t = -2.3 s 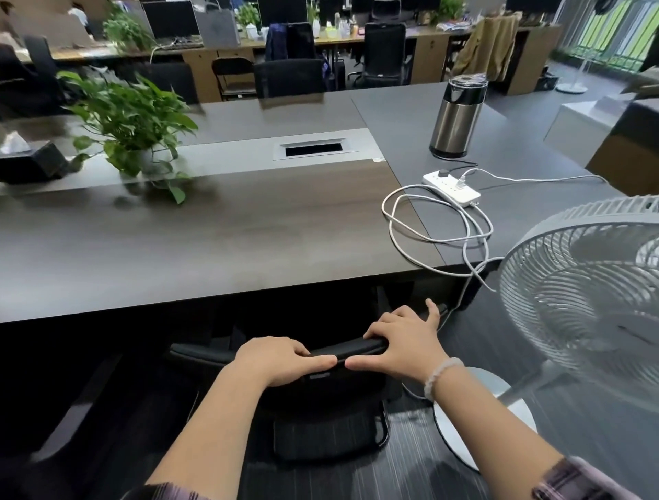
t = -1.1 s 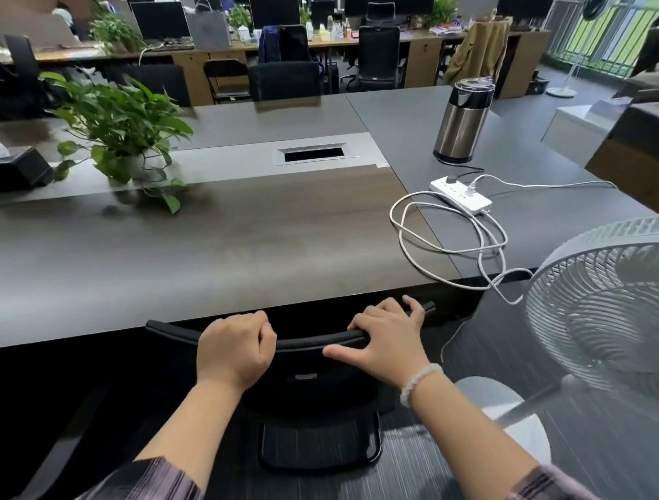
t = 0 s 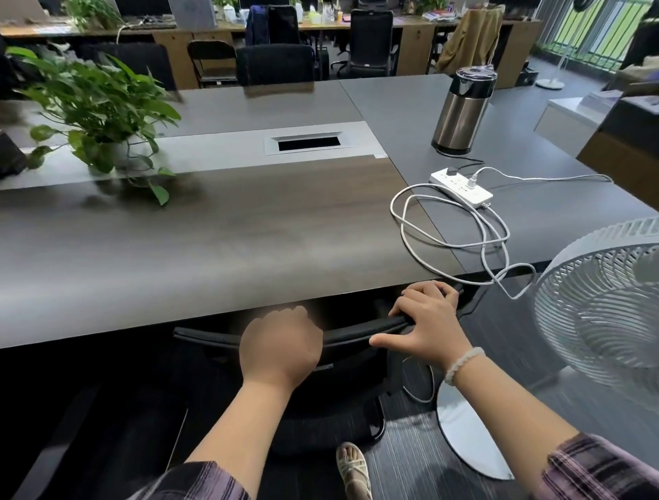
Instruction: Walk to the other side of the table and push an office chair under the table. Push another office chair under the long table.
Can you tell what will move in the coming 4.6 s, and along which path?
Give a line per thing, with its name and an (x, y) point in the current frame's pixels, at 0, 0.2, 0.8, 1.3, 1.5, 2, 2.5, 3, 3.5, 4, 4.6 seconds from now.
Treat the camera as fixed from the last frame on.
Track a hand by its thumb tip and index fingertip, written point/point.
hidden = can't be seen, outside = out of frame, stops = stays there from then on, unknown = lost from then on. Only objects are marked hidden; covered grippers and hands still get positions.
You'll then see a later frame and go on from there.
black mesh cantilever chair: (31, 448) (31, 448) (31, 448) (31, 448) (31, 448) (31, 448) (31, 448) (31, 448) outside outside outside
left hand: (302, 323)/(295, 341) (305, 326)/(295, 342) (306, 325)/(314, 320) (229, 369)/(245, 359) (127, 416)/(149, 397) unknown
right hand: (366, 334)/(395, 322) (367, 338)/(390, 324) (375, 314)/(374, 323) (321, 333)/(315, 325) (250, 362)/(241, 353) outside outside outside outside outside outside

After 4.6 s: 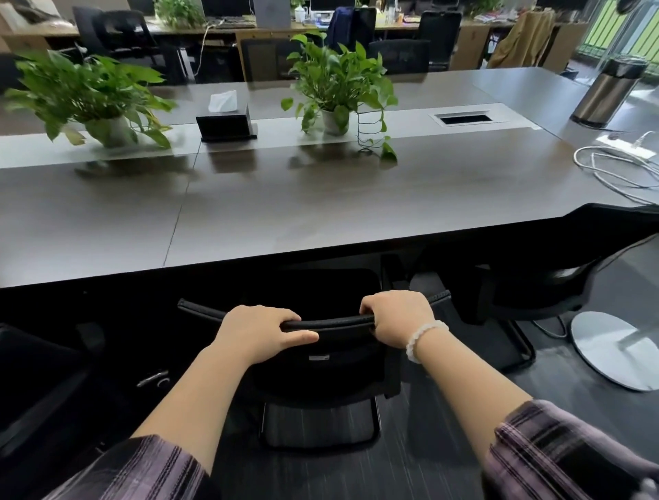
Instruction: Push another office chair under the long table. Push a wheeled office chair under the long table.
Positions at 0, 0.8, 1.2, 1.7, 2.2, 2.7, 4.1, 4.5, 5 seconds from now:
black mesh cantilever chair: (319, 361) (327, 324) (328, 321) (332, 323) (334, 315) (341, 296) stops
left hand: (319, 333)/(303, 316) (335, 273)/(313, 269) (339, 270)/(316, 268) (350, 272)/(325, 268) (348, 263)/(324, 257) (353, 234)/(330, 234) (328, 207)/(331, 213) (239, 320)/(248, 310) outside
right hand: (376, 318)/(360, 312) (379, 263)/(365, 263) (382, 261)/(368, 260) (397, 262)/(387, 265) (396, 254)/(387, 257) (393, 230)/(386, 232) (401, 189)/(398, 197) (327, 273)/(323, 275) outside

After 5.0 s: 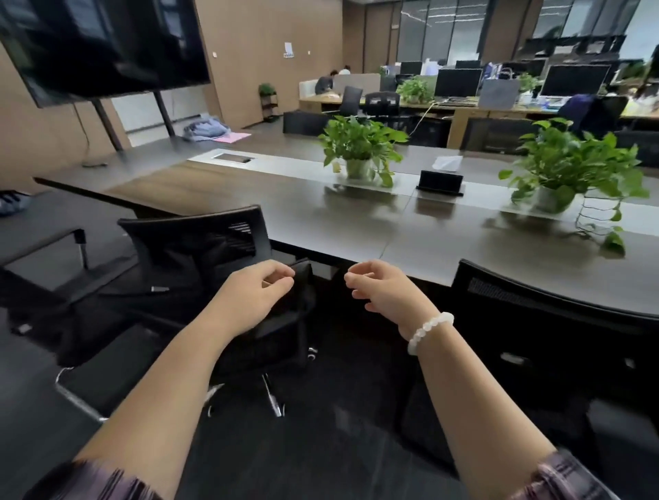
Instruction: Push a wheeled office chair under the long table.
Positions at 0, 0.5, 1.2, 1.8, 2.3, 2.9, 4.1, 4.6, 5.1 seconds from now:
black wheeled office chair with headrest: (211, 304) (211, 304) (215, 309) (211, 295) (235, 272) (229, 255) (221, 236) stops
left hand: (293, 278)/(299, 275) (153, 272)/(153, 262) (163, 229)/(166, 216) (175, 218)/(178, 212) (203, 201)/(207, 197) (203, 187)/(211, 186) (216, 177)/(221, 177) (195, 190)/(203, 159) (208, 242)/(193, 219)
right hand: (345, 273)/(346, 272) (205, 269)/(225, 259) (188, 234)/(203, 219) (194, 223)/(214, 215) (216, 207)/(236, 202) (216, 195)/(236, 188) (228, 188)/(247, 179) (229, 176)/(246, 169) (246, 225)/(291, 207)

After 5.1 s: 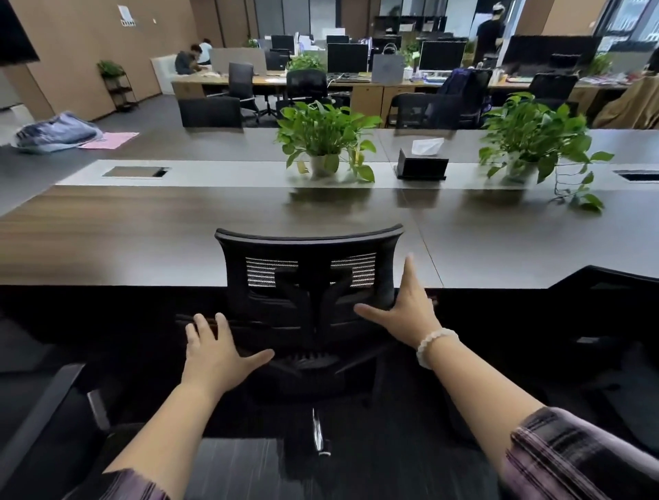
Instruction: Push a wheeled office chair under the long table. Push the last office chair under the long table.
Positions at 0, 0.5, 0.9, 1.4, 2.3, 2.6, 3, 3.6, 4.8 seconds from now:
black wheeled office chair with headrest: (311, 335) (298, 326) (299, 327) (310, 338) stops
black mesh chair with chrome sled base: (36, 428) (36, 428) (36, 428) (36, 428) (36, 428) (36, 428) (36, 428) outside outside
left hand: (272, 347)/(212, 311) (258, 331)/(204, 288) (248, 340)/(200, 294) (208, 315)/(205, 301) unknown
right hand: (355, 306)/(402, 256) (346, 307)/(389, 281) (342, 314)/(387, 286) (345, 309)/(365, 287) outside unknown

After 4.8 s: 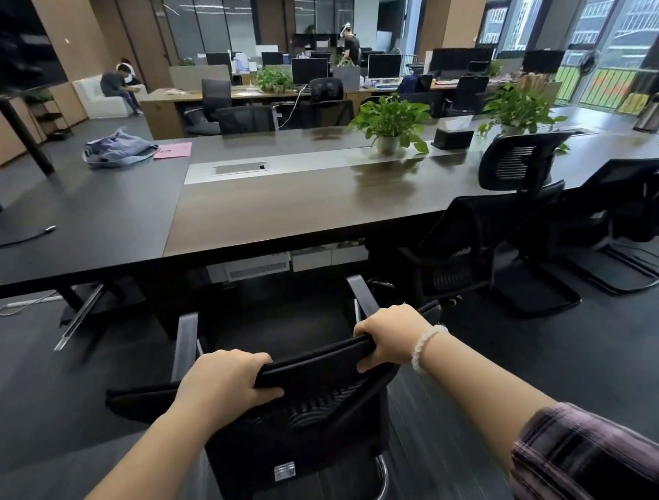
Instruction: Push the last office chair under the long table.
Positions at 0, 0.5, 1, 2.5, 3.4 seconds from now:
black mesh chair with chrome sled base: (299, 402) (293, 391) (286, 339) (275, 244) (273, 237)
left hand: (285, 382)/(273, 363) (272, 369)/(264, 345) (267, 308)/(259, 292) (263, 221)/(257, 216) (260, 211)/(260, 206)
right hand: (354, 366)/(361, 341) (339, 354)/(347, 331) (322, 298)/(329, 282) (302, 219)/(309, 211) (294, 207)/(296, 206)

